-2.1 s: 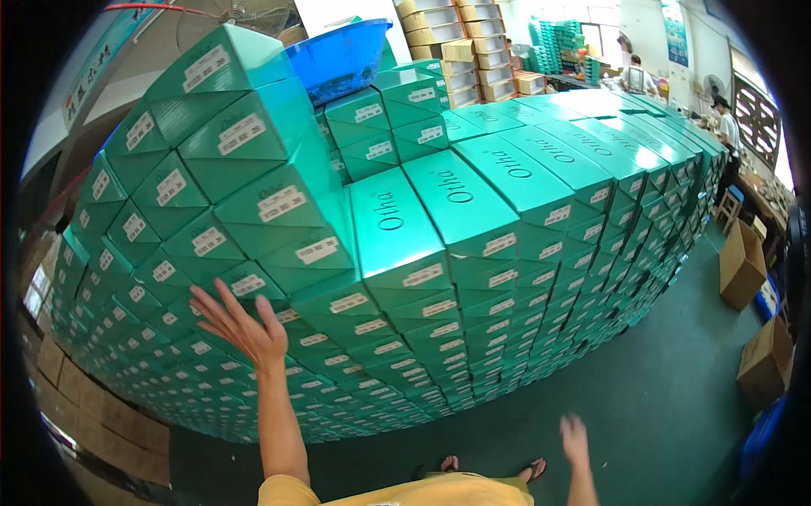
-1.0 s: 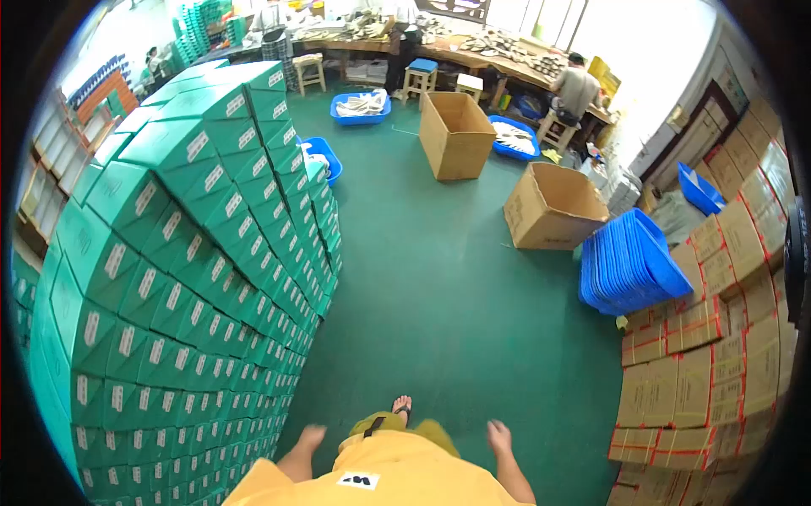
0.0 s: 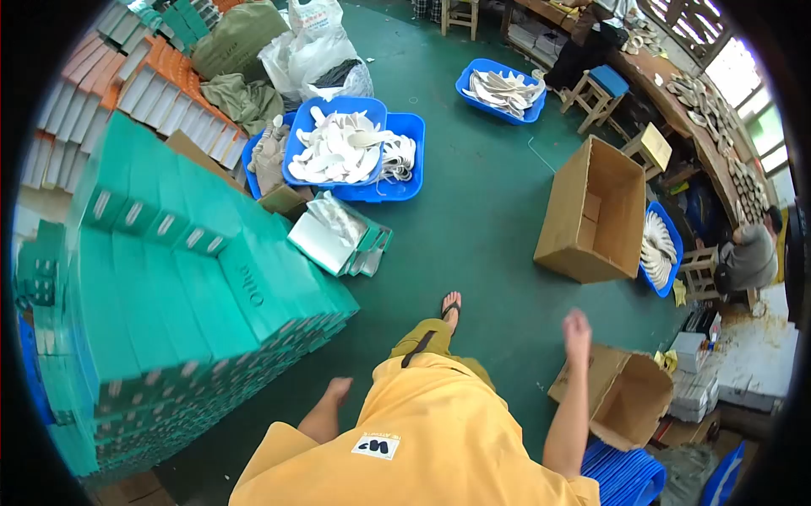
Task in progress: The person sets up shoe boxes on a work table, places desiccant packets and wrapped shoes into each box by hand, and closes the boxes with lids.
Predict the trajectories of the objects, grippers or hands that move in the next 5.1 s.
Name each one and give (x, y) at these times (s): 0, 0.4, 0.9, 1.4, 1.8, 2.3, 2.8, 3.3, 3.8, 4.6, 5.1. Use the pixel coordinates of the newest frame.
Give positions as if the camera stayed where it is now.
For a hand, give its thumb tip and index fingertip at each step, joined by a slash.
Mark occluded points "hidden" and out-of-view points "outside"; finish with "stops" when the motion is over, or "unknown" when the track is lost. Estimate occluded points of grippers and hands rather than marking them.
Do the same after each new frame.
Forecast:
blue tub of white shoe inserts: (335, 143) (335, 143) (335, 143) (334, 153) (334, 163) (330, 168) stops
white sack of black sticks: (335, 78) (335, 78) (335, 78) (335, 78) (335, 78) (335, 78) (335, 78) (335, 78) (335, 89) (315, 75) (316, 74)
left hand: (353, 376)/(352, 381) (444, 159)/(439, 158) (413, 148)/(416, 142) (380, 138)/(379, 140) (375, 133)/(374, 135) (432, 63)/(431, 63) (379, 58)/(378, 66) (367, 70)/(378, 80) (346, 101)/(358, 107) (331, 79)/(338, 77) (328, 78)/(334, 79)
right hand: (567, 320)/(570, 312) (523, 337)/(523, 340) (557, 150)/(557, 158) (526, 158)/(526, 167) (510, 139)/(513, 146) (504, 98)/(504, 102) (451, 7)/(452, 12) (374, 24)/(375, 28) (356, 63)/(362, 62) (336, 53)/(342, 51) (333, 52)/(339, 50)

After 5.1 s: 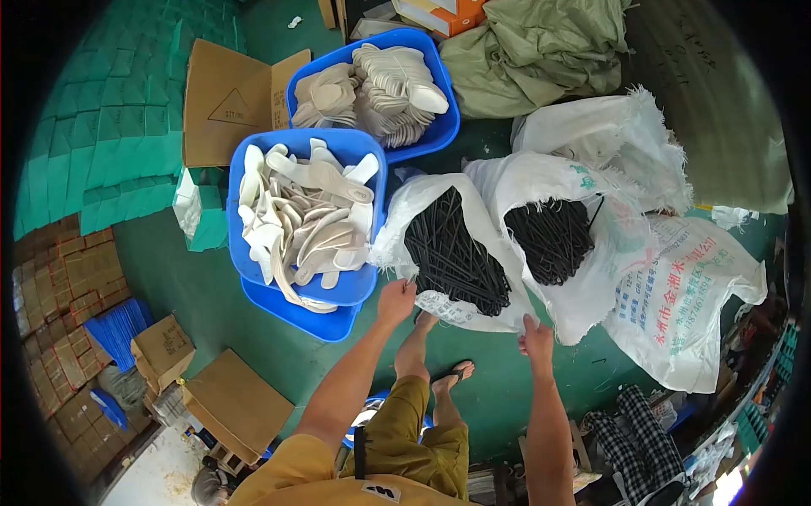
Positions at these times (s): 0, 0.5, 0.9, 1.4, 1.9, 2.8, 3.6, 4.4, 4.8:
white sack of black sticks: (452, 253) (455, 257) (462, 259) (463, 261) (540, 313) hidden hidden hidden hidden
shoe in white wrapping: hidden hidden hidden hidden hidden (732, 437) (732, 437) (738, 458) hidden
left hand: (412, 283)/(407, 293) (400, 278)/(386, 283) (400, 280)/(386, 286) (404, 283)/(390, 295) (504, 386)/(486, 387) unknown
right hand: (528, 315)/(526, 332) (526, 330)/(527, 340) (524, 326)/(514, 337) (530, 335)/(519, 344) (577, 453)/(572, 451) (682, 451)/(679, 450) (749, 423)/(746, 428) unknown

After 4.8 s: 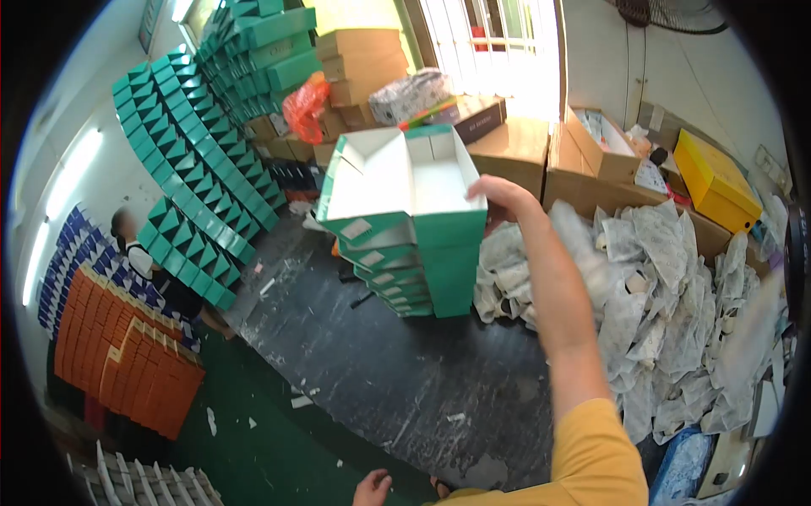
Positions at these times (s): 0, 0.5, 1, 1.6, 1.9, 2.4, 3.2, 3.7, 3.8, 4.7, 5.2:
green shoe box: (403, 183) (440, 382) (560, 470) (611, 468) stops
green shoe box: (408, 243) (419, 404) (547, 477) (527, 452) (532, 440) (559, 445) (547, 439) (539, 438) stops
green shoe box: (412, 266) (396, 439) (457, 408) stops
handful of desiccant packets: hidden hidden hidden hidden hidden (697, 492) (662, 488) (625, 458) (584, 460) (466, 424) hidden
left hand: (387, 476)/(385, 474) (347, 433)/(377, 411) (440, 447)/(408, 420) (510, 447)/(500, 442) (517, 430)/(504, 429) (616, 444)/(615, 423) (609, 439)/(607, 421) (612, 461)/(616, 459) (583, 460)/(585, 456) (478, 423)/(479, 417) (639, 449)/(642, 425)
right hand: (465, 192)/(467, 205) (528, 418)/(531, 388) outside/(592, 499) (680, 477)/(683, 476) (679, 486)/(686, 478) (701, 485)/(698, 486) (670, 479)/(666, 477) (634, 454)/(637, 448) (613, 449)/(616, 440) (650, 476)/(656, 468) (699, 463)/(699, 458)

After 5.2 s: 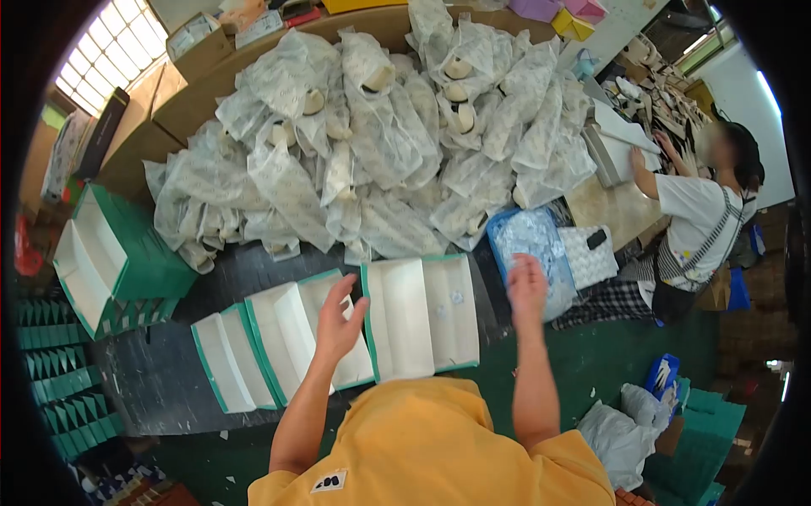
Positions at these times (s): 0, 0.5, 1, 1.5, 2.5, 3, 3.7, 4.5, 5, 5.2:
green shoe box: (234, 361) (234, 361) (234, 361) (234, 361) (234, 361) (234, 361) (234, 361) (234, 361) (234, 361) (246, 346)
shoe in white wrapping: (289, 196) (283, 173) (243, 219) (317, 318) (326, 320) (326, 320) (326, 320) (326, 320) hidden hidden
shoe in white wrapping: (542, 139) (519, 120) (497, 188) (337, 311) (349, 324) (349, 324) (349, 324) (349, 324) hidden hidden
shoe in white wrapping: hidden hidden (337, 185) (337, 185) (362, 250) (449, 303) stops
shoe in white wrapping: hidden hidden hidden (494, 146) (528, 205) (471, 298) stops
shoe in white wrapping: hidden hidden hidden hidden hidden (391, 172) (378, 190) (233, 384) (244, 347) (244, 347)
shoe in white wrapping: hidden hidden hidden hidden hidden (484, 163) (512, 203) (236, 354) (261, 343) (261, 343)
left hand: (373, 305)/(358, 276) (312, 195)/(290, 192) (258, 233)/(244, 214) (329, 340)/(310, 328) (351, 266)/(371, 272) (446, 304)/(438, 276) (368, 195)/(383, 193) (230, 397)/(230, 397) (259, 385)/(247, 357) (221, 374)/(208, 355)
right hand: (509, 264)/(509, 257) (520, 133)/(535, 133) (509, 220)/(503, 207) (343, 330)/(347, 306) (515, 258)/(516, 237) (484, 268)/(484, 259) (528, 228)/(514, 217) (226, 383)/(224, 361) (305, 342)/(327, 324) (329, 327)/(339, 320)

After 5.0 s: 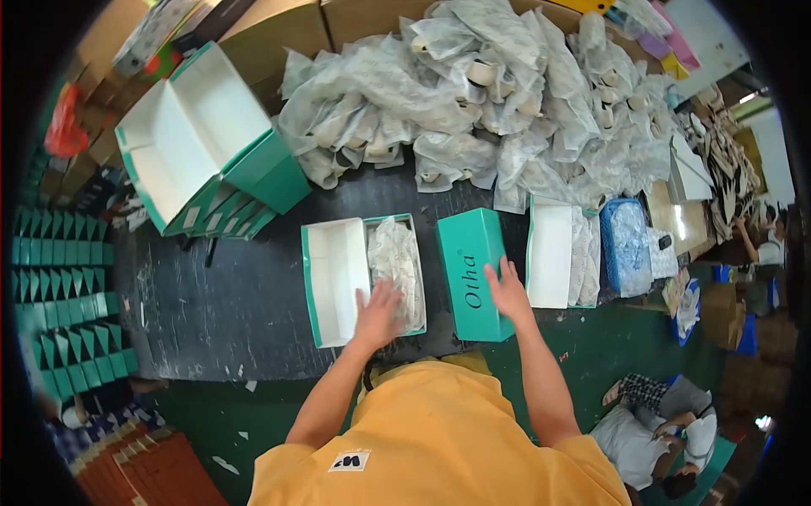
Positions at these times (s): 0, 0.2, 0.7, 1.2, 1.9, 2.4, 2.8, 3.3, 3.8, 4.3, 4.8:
green shoe box: (563, 254) (563, 254) (567, 265) (499, 279) (264, 331) stops
green shoe box: (475, 276) (471, 275) (476, 272) (471, 275) (235, 343) (229, 339) stops
green shoe box: (364, 280) (361, 278) (402, 271) (420, 282) (204, 352) (200, 347) stops
green shoe box: (199, 137) (199, 137) (199, 137) (199, 137) (199, 137) (212, 103) (415, 234) (498, 269) (546, 262) stops
green shoe box: (228, 194) (228, 194) (228, 194) (228, 194) (228, 194) (200, 150) (390, 266) (426, 292) (467, 281) (453, 274) (453, 274)
green shoe box: (243, 202) (243, 202) (243, 202) (243, 202) (243, 202) (205, 172) (333, 276) (347, 298) stops
handful of desiccant packets: hidden hidden hidden hidden hidden hidden hidden hidden hidden (644, 256) (583, 268)
left hand: (396, 320)/(391, 284) (332, 305)/(316, 282) (431, 279)/(391, 261) (449, 287)/(412, 274) (206, 354)/(199, 352) (177, 296)/(163, 289) (277, 316)/(265, 286) (396, 302)/(381, 303) (442, 286)/(418, 284) (432, 293)/(409, 278) (582, 271)/(572, 256)
right hand: (485, 269)/(500, 257) (493, 262)/(492, 260) (585, 263)/(592, 255) (545, 267)/(541, 267) (233, 284)/(231, 259) (254, 108)/(255, 98) (458, 267)/(459, 258) (563, 268)/(563, 267) (630, 257)/(636, 250) (639, 253)/(641, 250) (597, 259)/(594, 257)

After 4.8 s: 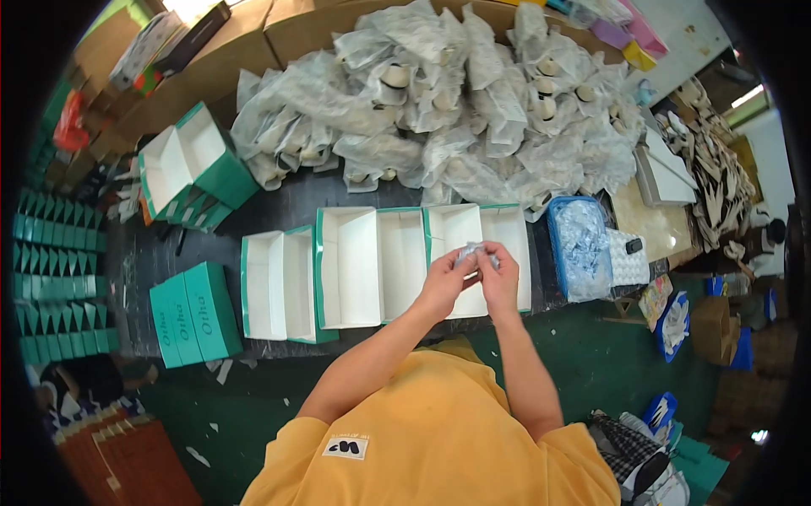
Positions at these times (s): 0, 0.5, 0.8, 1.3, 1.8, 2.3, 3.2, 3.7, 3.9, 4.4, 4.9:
handful of desiccant packets: (475, 256) (394, 261) (375, 276) (300, 283) hidden hidden hidden hidden hidden hidden hidden
shoe in white wrapping: (378, 154) (378, 154) (378, 154) (378, 154) (378, 154) (375, 149) (398, 241) (406, 251) stops
shoe in white wrapping: hidden hidden hidden (547, 171) (547, 171) (547, 182) (417, 243) (428, 247) stops
shoe in white wrapping: hidden hidden hidden hidden hidden hidden (370, 148) (377, 151) (380, 162) (499, 236) (516, 238)
shoe in white wrapping: hidden hidden hidden hidden hidden hidden (545, 109) (543, 122) (542, 147) (523, 236) (534, 240)
left hand: (468, 257)/(464, 243) (393, 262)/(391, 254) (379, 267)/(384, 266) (299, 286)/(301, 277) (396, 153)/(394, 156) (369, 145)/(363, 141) (421, 284)/(413, 260) (370, 146)/(372, 150) (369, 166)/(382, 169) (508, 264)/(504, 248) (472, 179)/(482, 168)
right hand: (494, 246)/(491, 244) (527, 239)/(523, 236) (480, 244)/(472, 239) (452, 248)/(447, 238) (552, 156)/(568, 162) (548, 177)/(549, 178) (521, 133)/(533, 127) (552, 144)/(541, 146) (561, 185)/(542, 175) (532, 257)/(540, 243) (553, 176)/(545, 168)

